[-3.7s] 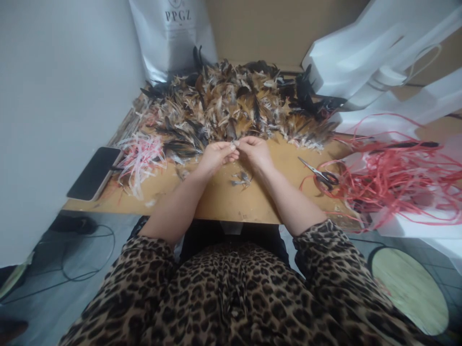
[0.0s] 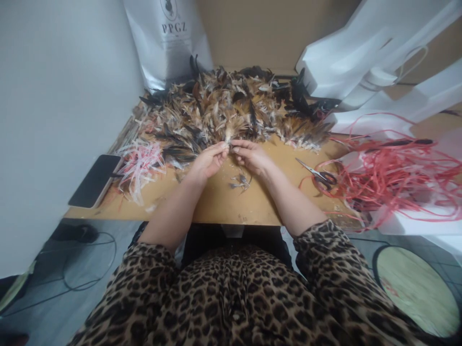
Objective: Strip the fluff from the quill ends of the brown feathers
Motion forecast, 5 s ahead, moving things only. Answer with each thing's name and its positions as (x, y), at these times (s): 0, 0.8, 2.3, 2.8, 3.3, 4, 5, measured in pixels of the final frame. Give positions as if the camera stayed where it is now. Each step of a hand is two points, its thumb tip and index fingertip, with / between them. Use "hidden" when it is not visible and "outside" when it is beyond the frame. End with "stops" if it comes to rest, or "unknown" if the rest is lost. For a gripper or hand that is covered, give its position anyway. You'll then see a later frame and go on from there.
small bundle of brown feathers: (230, 137) (229, 140) (229, 145) (233, 148) (229, 148) (232, 149) (229, 153)
left hand: (227, 146)/(225, 144) (231, 147)/(228, 147) (231, 149)/(228, 149) (232, 152)/(231, 152) (229, 142)/(226, 149) (231, 152)/(230, 151) (235, 158)/(229, 155)
right hand: (232, 151)/(232, 144) (231, 141)/(235, 147) (231, 151)/(232, 154) (234, 148)/(237, 150) (232, 152)/(236, 152) (231, 150)/(234, 151) (233, 153)/(231, 149)

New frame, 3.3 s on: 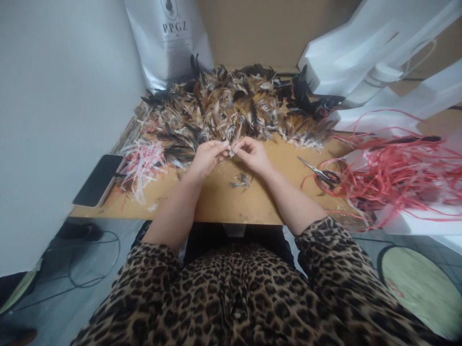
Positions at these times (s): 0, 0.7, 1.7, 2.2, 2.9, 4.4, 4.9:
left hand: (229, 141)/(227, 148) (232, 151)/(231, 150) (236, 157)/(230, 154) (232, 153)/(228, 152) (233, 159)/(230, 154) (227, 156)/(229, 156) (226, 155)/(229, 156)

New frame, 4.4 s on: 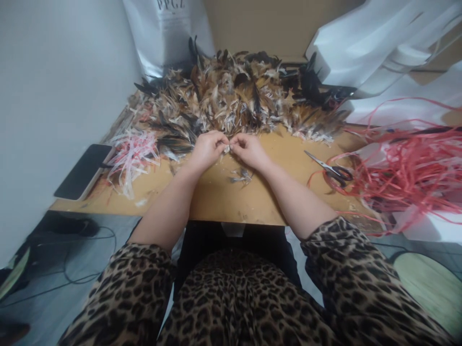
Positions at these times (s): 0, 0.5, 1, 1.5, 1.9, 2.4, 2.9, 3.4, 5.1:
small bundle of brown feathers: (227, 146) (228, 146) (229, 144) (228, 142) (232, 135) (233, 120) (230, 120) (229, 118) (233, 122)
left hand: (225, 147)/(228, 147) (224, 146)/(227, 147) (223, 147)/(225, 148) (225, 150)/(223, 150) (228, 143)/(227, 144) (240, 142)/(231, 138) (233, 139)/(228, 141) (233, 132)/(227, 135) (236, 138)/(230, 138)
right hand: (231, 147)/(231, 148) (232, 147)/(229, 148) (239, 146)/(236, 147) (240, 147)/(238, 147) (237, 135)/(236, 140) (235, 130)/(239, 135) (233, 133)/(235, 136) (234, 134)/(240, 129) (234, 134)/(238, 138)

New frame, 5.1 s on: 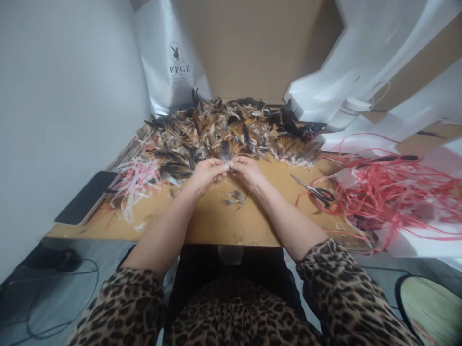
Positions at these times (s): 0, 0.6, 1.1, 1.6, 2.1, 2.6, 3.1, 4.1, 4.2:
small bundle of brown feathers: (227, 154) (288, 121) (298, 151) hidden hidden hidden hidden hidden hidden
left hand: (229, 166)/(225, 166) (224, 161)/(222, 159) (229, 169)/(227, 166) (207, 149)/(207, 152) (177, 139)/(183, 146) (179, 138)/(184, 146) (186, 139)/(191, 148) (215, 165)/(214, 169) (216, 164)/(215, 168)
right hand: (228, 163)/(231, 165) (284, 135)/(285, 140) (295, 161)/(295, 162) (313, 150)/(314, 145) (211, 174)/(210, 176) (192, 180)/(200, 177) (212, 161)/(216, 162) (208, 155)/(213, 157) (208, 155)/(213, 157)

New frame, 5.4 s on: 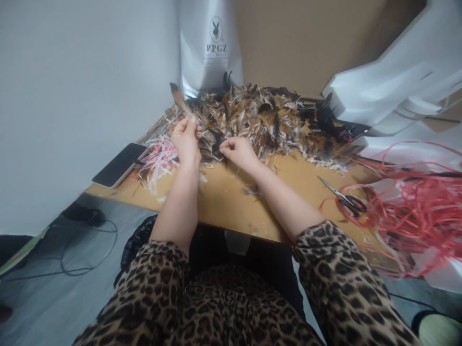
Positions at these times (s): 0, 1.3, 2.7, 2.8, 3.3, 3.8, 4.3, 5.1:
bunch of light brown feathers: (182, 104) (210, 113) (239, 131) (240, 132) (243, 131) (243, 130) (246, 133) (246, 133)
left hand: (195, 113)/(193, 117) (218, 123)/(215, 126) (242, 141)/(238, 142) (242, 143)/(239, 144) (242, 146)/(242, 145) (245, 149)/(245, 146) (245, 150)/(242, 145) (248, 151)/(245, 150)
right hand: (222, 150)/(220, 151) (248, 150)/(252, 154) (248, 144)/(253, 144) (249, 143)/(254, 141) (245, 143)/(251, 135) (245, 144)/(246, 144) (243, 147)/(246, 147) (246, 143)/(249, 146)

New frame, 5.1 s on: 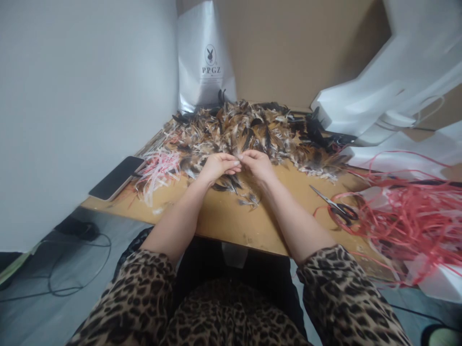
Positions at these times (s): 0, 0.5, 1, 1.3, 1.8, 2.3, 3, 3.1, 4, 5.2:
bunch of light brown feathers: (238, 146) (230, 142) (221, 137) (221, 137) (222, 140) (233, 145) (238, 142) stops
long dark feather: hidden hidden (227, 172) (229, 174) (238, 154) (240, 140) (247, 137) (247, 137) (240, 139) (249, 140)
left hand: (241, 163)/(238, 162) (234, 154)/(231, 155) (227, 148)/(225, 150) (228, 149)/(225, 151) (229, 150)/(227, 152) (237, 159)/(238, 160) stops
right hand: (238, 155)/(241, 158) (238, 157)/(240, 159) (238, 182)/(237, 184) (238, 182)/(241, 183) (245, 159)/(248, 161) (241, 152)/(243, 154) (239, 154)/(242, 161) stops

